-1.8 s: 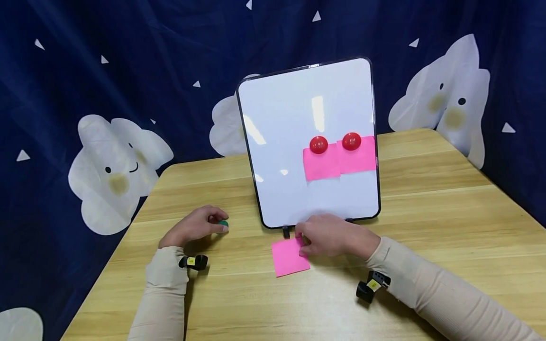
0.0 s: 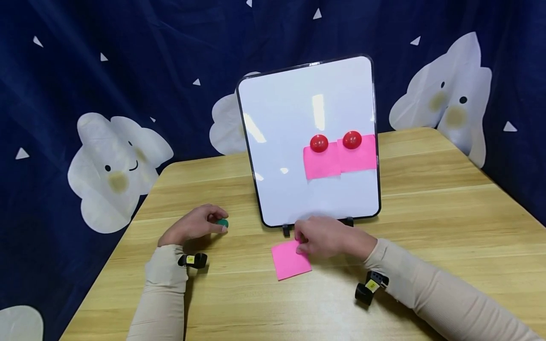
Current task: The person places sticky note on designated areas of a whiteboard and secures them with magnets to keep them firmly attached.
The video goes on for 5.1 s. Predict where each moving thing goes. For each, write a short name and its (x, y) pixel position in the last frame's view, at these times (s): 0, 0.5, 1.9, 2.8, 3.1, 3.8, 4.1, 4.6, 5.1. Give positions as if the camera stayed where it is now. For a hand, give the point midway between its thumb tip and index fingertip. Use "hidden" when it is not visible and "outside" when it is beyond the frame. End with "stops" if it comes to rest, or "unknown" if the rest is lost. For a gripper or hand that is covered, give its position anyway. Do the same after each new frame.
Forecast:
pink sticky note: (291, 260) (291, 259) (290, 259) (290, 257) (289, 256) (286, 248) (287, 241) (291, 239) (288, 230)
right hand: (297, 248) (297, 249) (299, 245) (299, 242) (298, 241) (294, 235) (296, 231) (295, 226) (294, 219)

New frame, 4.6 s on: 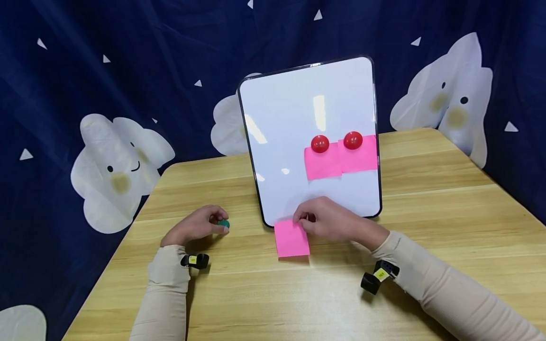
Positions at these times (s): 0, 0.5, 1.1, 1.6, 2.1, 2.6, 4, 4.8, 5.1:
pink sticky note: (292, 239) (289, 230) (288, 219) (289, 215) (289, 210) (290, 199) (287, 177) (284, 171) (285, 171)
right hand: (296, 226) (295, 219) (296, 212) (298, 207) (299, 202) (300, 190) (292, 170) stops

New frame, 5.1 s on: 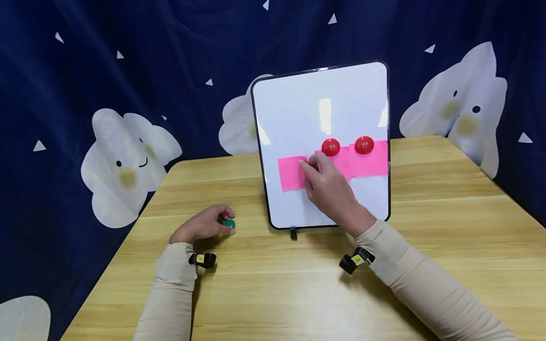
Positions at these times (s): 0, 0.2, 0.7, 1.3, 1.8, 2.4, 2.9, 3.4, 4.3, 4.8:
green round magnet: (229, 224) (229, 224) (229, 224) (229, 225) (229, 224) (229, 224) (235, 217) (240, 212) (245, 206) (246, 199)
left hand: (231, 225) (231, 226) (231, 225) (230, 227) (230, 227) (231, 226) (237, 221) (240, 214) (244, 206) (244, 199)

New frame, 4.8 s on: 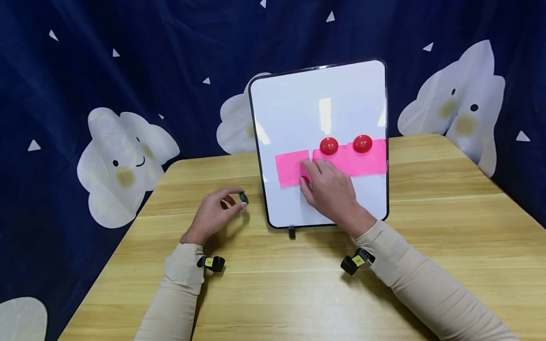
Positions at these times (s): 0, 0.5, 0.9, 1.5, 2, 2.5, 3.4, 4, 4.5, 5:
green round magnet: (244, 198) (243, 195) (243, 192) (242, 188) (245, 177) (263, 168) (279, 157) (285, 155) (290, 155) (291, 154)
left hand: (242, 199) (242, 195) (243, 192) (242, 187) (246, 177) (263, 167) (279, 158) (286, 154) (291, 153) (291, 154)

